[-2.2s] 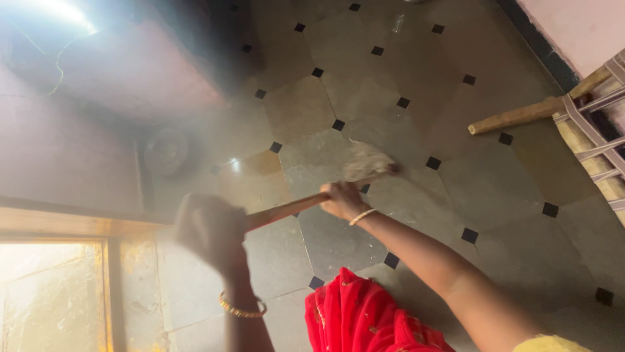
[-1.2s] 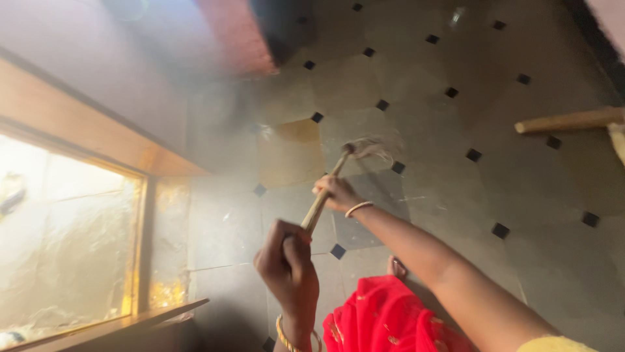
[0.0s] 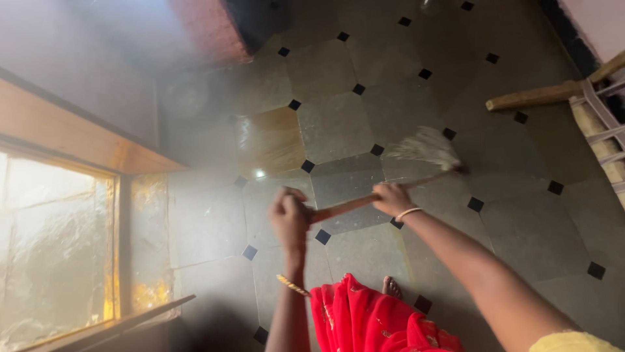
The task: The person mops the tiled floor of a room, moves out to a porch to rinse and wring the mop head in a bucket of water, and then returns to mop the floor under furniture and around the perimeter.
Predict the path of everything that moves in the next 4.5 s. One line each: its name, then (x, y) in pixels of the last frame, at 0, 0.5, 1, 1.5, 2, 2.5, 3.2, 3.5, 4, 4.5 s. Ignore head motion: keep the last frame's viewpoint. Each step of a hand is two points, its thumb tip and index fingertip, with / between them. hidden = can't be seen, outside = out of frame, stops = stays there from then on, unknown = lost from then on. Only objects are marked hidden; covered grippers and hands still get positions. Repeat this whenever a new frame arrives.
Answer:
string mop with wooden handle: (405, 187) (362, 158) (232, 195) (282, 152) (399, 149) (474, 196) (514, 183) (564, 188) outside outside
left hand: (287, 198)/(300, 199) (293, 213)/(292, 206) (141, 267)/(136, 256) (228, 219)/(235, 212) (351, 197)/(368, 194) (394, 173)/(404, 182) (413, 187)/(423, 187) (491, 191)/(510, 201) outside outside
right hand: (375, 199)/(377, 198) (342, 172)/(343, 173) (220, 231)/(226, 224) (270, 177)/(274, 178) (379, 165)/(382, 164) (426, 193)/(429, 196) (453, 186)/(455, 186) (504, 190)/(505, 187) (614, 313)/(612, 314) outside

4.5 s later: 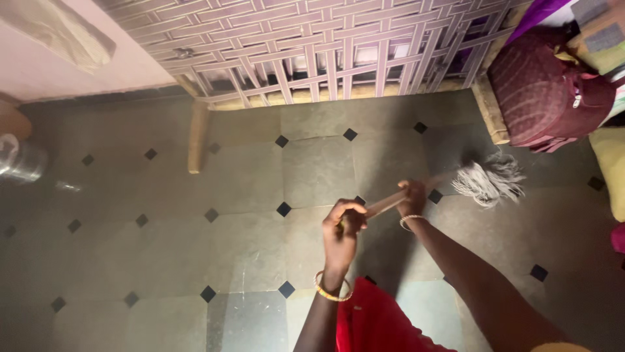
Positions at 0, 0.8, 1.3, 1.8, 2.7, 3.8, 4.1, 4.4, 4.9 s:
string mop with wooden handle: (425, 186) (210, 214) (319, 171) (434, 185) (306, 194) outside (309, 313) (212, 313) (252, 324)
left hand: (351, 211)/(363, 212) (165, 334)/(180, 321) (263, 252)/(278, 249) (371, 219)/(382, 224) (250, 269)/(270, 274) outside outside outside outside
right hand: (399, 186)/(397, 183) (206, 246)/(212, 241) (305, 191)/(305, 188) (405, 195)/(410, 191) (287, 205)/(294, 204) (395, 311)/(409, 312) (300, 276)/(303, 272) (207, 292)/(217, 287) (261, 288)/(261, 281)

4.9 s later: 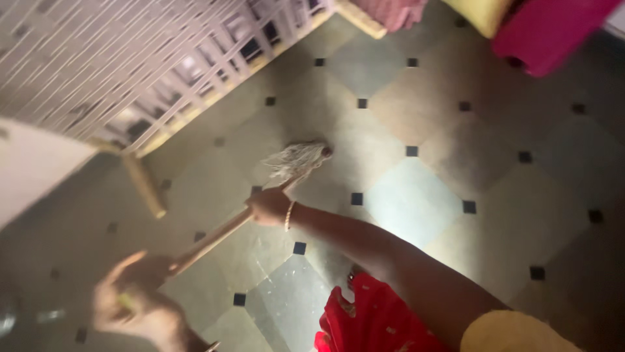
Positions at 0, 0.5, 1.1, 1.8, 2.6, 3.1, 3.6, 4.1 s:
string mop with wooden handle: (252, 210) (461, 172) (615, 339) (492, 172) (585, 304) outside outside outside
left hand: (132, 276)/(154, 257) (415, 190)/(426, 194) (575, 274)/(586, 283) (505, 204)/(524, 204) outside outside unknown
right hand: (257, 213)/(254, 210) (422, 171)/(425, 175) (550, 298)/(553, 296) (425, 169)/(430, 168) (508, 246)/(509, 247) outside outside outside

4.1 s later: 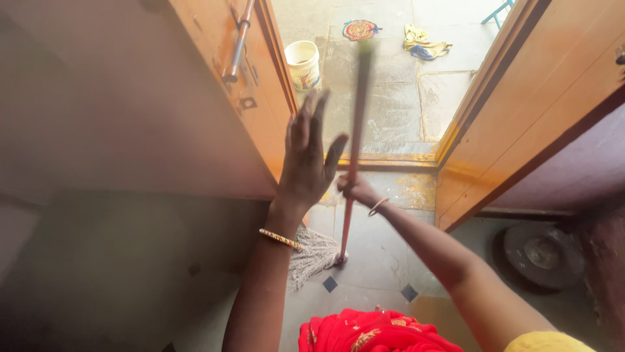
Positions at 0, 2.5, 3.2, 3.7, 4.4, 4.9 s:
string mop with wooden handle: (352, 181) outside outside outside outside (341, 11)
left hand: (344, 136)/(323, 95) (326, 1)/outside (305, 8)/(303, 4) outside outside (335, 6)/(336, 2)
right hand: (336, 180)/(338, 187) outside outside outside outside (332, 26)/(331, 31)

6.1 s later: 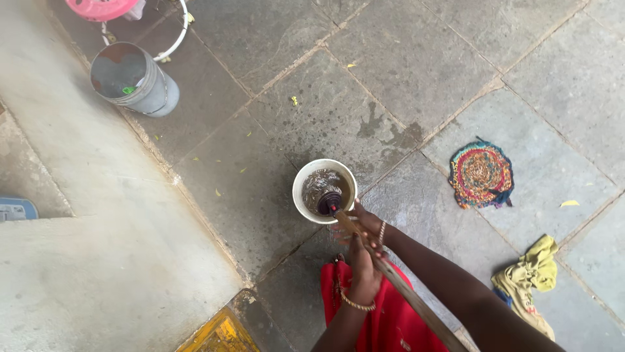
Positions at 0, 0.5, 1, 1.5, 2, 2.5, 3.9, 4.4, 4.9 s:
string mop with wooden handle: (391, 275) (387, 268) (399, 300) (374, 273) (370, 275) (365, 277) (372, 277) (368, 279) (357, 283)
left hand: (357, 234)/(369, 236) (328, 235)/(354, 246) (303, 174)/(335, 166) (336, 202)/(334, 194) (311, 218)/(316, 208) (264, 180)/(299, 150) (265, 159)/(296, 124) (276, 166)/(327, 150) (343, 174)/(352, 177)
right hand: (356, 200)/(337, 216) (343, 189)/(335, 197) (381, 241)/(364, 244) (360, 190)/(339, 207) (333, 191)/(326, 198) (339, 199)/(315, 203) (350, 192)/(320, 195) (366, 199)/(327, 196) (325, 214)/(327, 216)

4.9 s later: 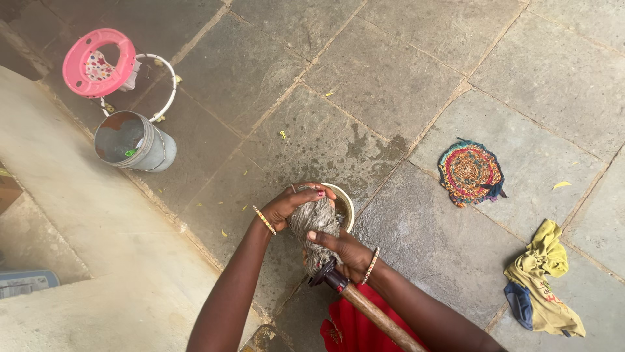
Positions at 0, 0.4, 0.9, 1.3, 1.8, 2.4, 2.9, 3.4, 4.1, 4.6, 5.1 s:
string mop with wooden handle: (352, 293) (349, 277) (342, 291) (342, 276) (349, 268) (353, 247) (327, 296) outside outside outside outside
left hand: (322, 197)/(331, 198) (303, 178)/(319, 183) (338, 199)/(345, 202) (330, 189)/(324, 185) (324, 186)/(316, 183) (279, 208)/(294, 206) (277, 293)/(291, 279) outside outside outside outside
right hand: (312, 235)/(318, 236) (321, 213)/(307, 224) (307, 250)/(312, 239) (307, 231)/(311, 237) (316, 226)/(318, 231) (295, 205)/(297, 209) (251, 279)/(254, 262) outside outside outside outside

